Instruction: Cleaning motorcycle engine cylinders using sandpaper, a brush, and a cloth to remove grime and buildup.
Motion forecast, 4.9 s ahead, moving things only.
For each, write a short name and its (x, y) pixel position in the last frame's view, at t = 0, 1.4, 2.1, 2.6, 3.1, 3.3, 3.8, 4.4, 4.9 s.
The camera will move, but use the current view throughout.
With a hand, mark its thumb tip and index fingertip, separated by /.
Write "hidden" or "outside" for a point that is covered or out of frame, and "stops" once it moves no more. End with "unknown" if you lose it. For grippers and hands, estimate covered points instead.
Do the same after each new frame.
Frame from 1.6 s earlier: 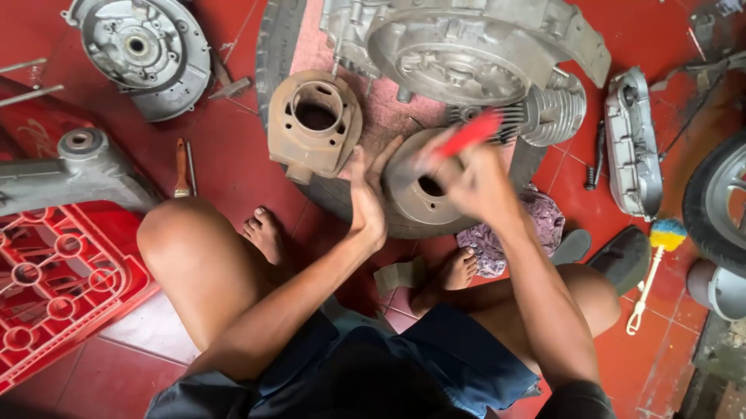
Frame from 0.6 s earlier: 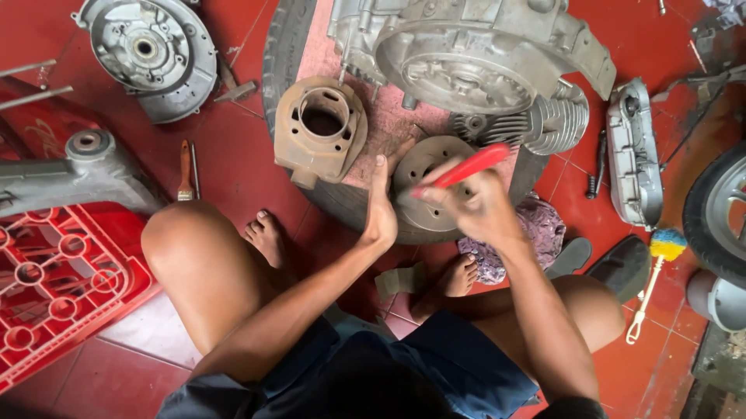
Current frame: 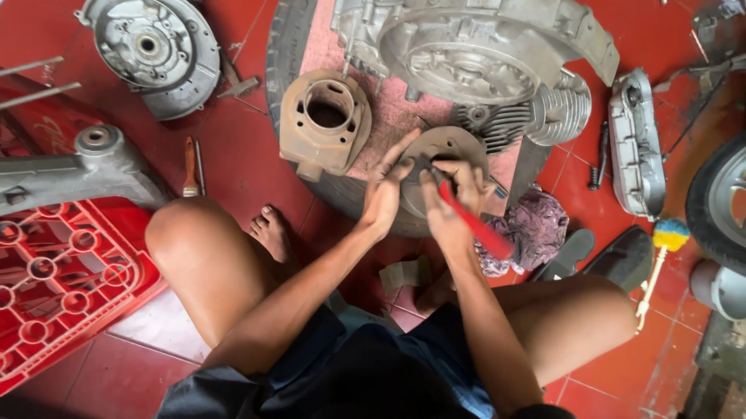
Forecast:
red-handled brush: (469, 219) (461, 190) (530, 227) (493, 273) (493, 266) (486, 256) (504, 246) (492, 246) (542, 204)
left hand: (415, 166)/(423, 131) (393, 144)/(417, 128) (422, 146)/(412, 126) (436, 179)/(451, 170) (440, 188)/(448, 188) (441, 194)/(442, 199) (439, 196)/(438, 199) stops
right hand: (423, 175)/(433, 170) (416, 168)/(418, 171) (514, 183)/(515, 184) (456, 227)/(461, 215) (485, 228)/(461, 209) (447, 222)/(449, 212) (462, 213)/(460, 203) (450, 212)/(451, 210) (500, 174)/(501, 172)

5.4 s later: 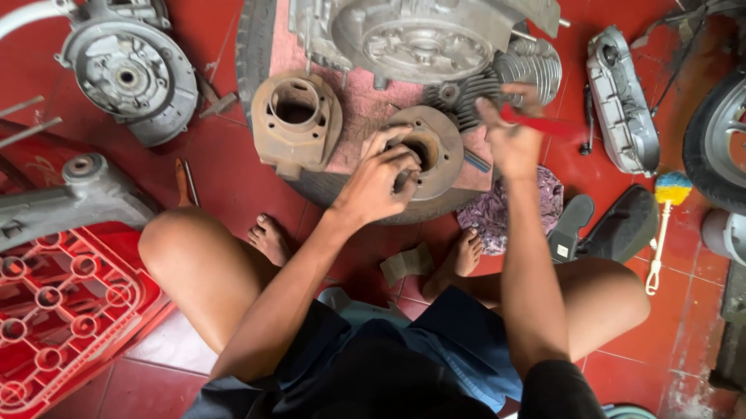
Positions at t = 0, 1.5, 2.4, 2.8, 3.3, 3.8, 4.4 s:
red-handled brush: (530, 121) (423, 150) (453, 160) (442, 156) (444, 140) (424, 169) (430, 129)
round rusty engine cylinder: (421, 152) (420, 159) (417, 154) (416, 158) (411, 169) (412, 157) (413, 165)
left hand: (415, 176)/(413, 176) (371, 134)/(383, 133) (377, 126)/(389, 121) (384, 134)/(387, 114) (354, 122)/(389, 121) (353, 116)/(398, 109) (355, 121)/(399, 113)
right hand: (478, 104)/(500, 90) (395, 167)/(393, 160) (427, 163)/(429, 159) (418, 168)/(418, 168) (417, 141)/(411, 136) (391, 183)/(396, 180) (396, 142)/(398, 141)

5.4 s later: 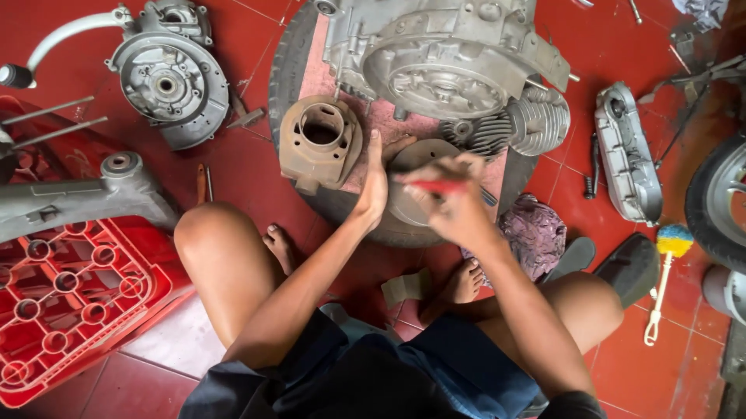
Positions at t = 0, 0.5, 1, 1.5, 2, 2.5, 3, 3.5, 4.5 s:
red-handled brush: (434, 186) (452, 163) (459, 174) (482, 178) (503, 258) (505, 235) (499, 243) (518, 234) (494, 242)
left hand: (373, 132)/(416, 136) (385, 136)/(418, 138) (398, 140)/(419, 138) (416, 153)/(411, 146) (427, 191)/(392, 201) (460, 210)/(425, 209) (457, 206)/(399, 216) (414, 183)/(394, 212) (396, 179)/(396, 197)
right hand: (404, 189)/(404, 185) (431, 166)/(427, 164) (432, 182)/(427, 183) (454, 197)/(451, 194) (497, 239)/(497, 243) (497, 222)/(497, 223) (489, 224)/(488, 228) (497, 211)/(497, 215) (466, 216)/(464, 230)

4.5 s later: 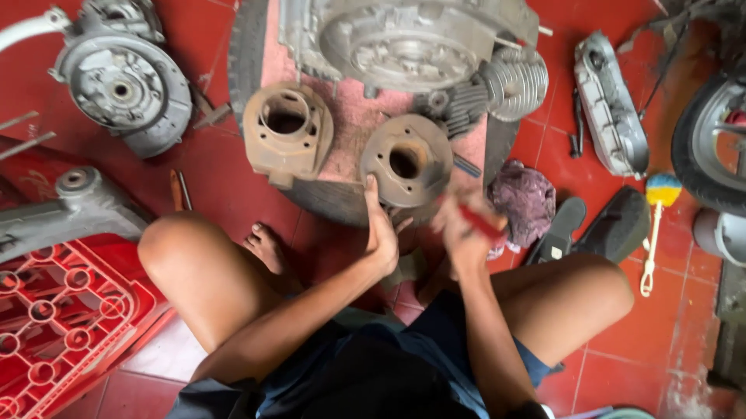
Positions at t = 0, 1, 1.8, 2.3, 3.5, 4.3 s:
red-handled brush: (476, 221) (450, 222) (517, 223) (503, 253) (493, 243) (470, 290)
left hand: (367, 168)/(374, 186) (416, 190)/(424, 189) (377, 157)/(380, 137) (386, 157)/(369, 137) (360, 148)/(364, 126) (384, 152)/(378, 127)
right hand: (444, 198)/(444, 213) (433, 257)/(419, 247) (447, 198)/(438, 182) (434, 218)/(414, 194) (440, 207)/(429, 190) (403, 273)/(376, 247)

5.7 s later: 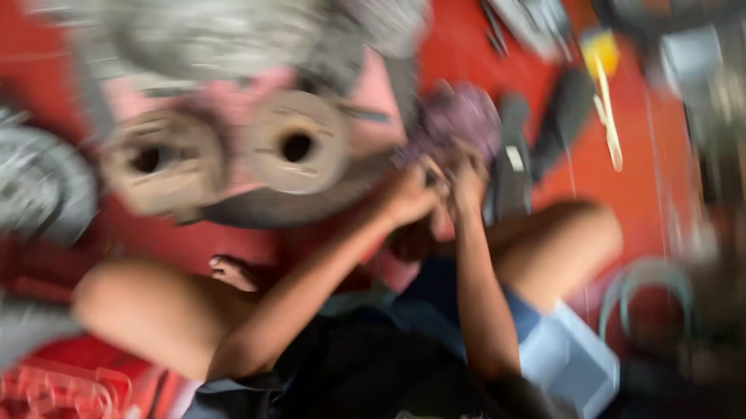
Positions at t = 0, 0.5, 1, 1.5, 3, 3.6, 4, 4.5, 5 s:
purple patterned cloth: (455, 126) (439, 161) (447, 195) (547, 156) (312, 152) (333, 142) (336, 149) (334, 160) (330, 159)
round rusty engine cylinder: (297, 143) (297, 143) (297, 143) (297, 143) (294, 128) (298, 134) (300, 138) stops
left hand: (446, 188)/(439, 191) (416, 199)/(404, 174) (398, 198)/(390, 202) (463, 184)/(444, 160) (205, 101)/(229, 105) (255, 128)/(263, 120) (264, 140)/(259, 116) (257, 140)/(254, 117) (257, 143)/(251, 121)
right hand: (456, 147)/(453, 145) (429, 223)/(444, 214) (506, 229)/(511, 231) (655, 147)/(625, 130) (314, 191)/(321, 190) (324, 167)/(342, 163) (331, 168)/(348, 164) (323, 188)/(340, 183) (330, 155)/(346, 151)

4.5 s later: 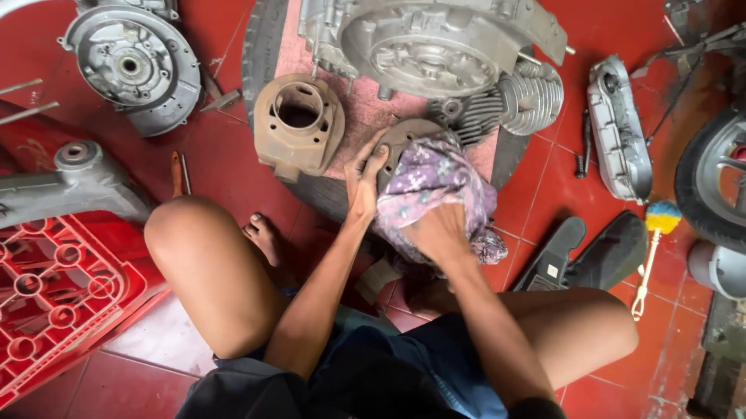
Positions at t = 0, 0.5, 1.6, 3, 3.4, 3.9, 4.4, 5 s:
purple patterned cloth: (438, 192) (434, 190) (460, 203) (448, 204) (435, 208) (428, 185) (507, 246) (531, 233)
left hand: (385, 149)/(388, 128) (385, 152)/(386, 131) (388, 151)/(389, 130) (380, 125)/(387, 117) (385, 133)/(395, 130) (384, 172)/(377, 165) (492, 274)/(511, 260) (542, 287)/(544, 256)
right hand: (407, 210)/(421, 211) (427, 184)/(440, 186) (454, 197)/(465, 200) (396, 226)/(410, 229) (397, 206)/(404, 215) (400, 158)/(425, 163) (455, 193)/(467, 182) (538, 234)/(609, 230)

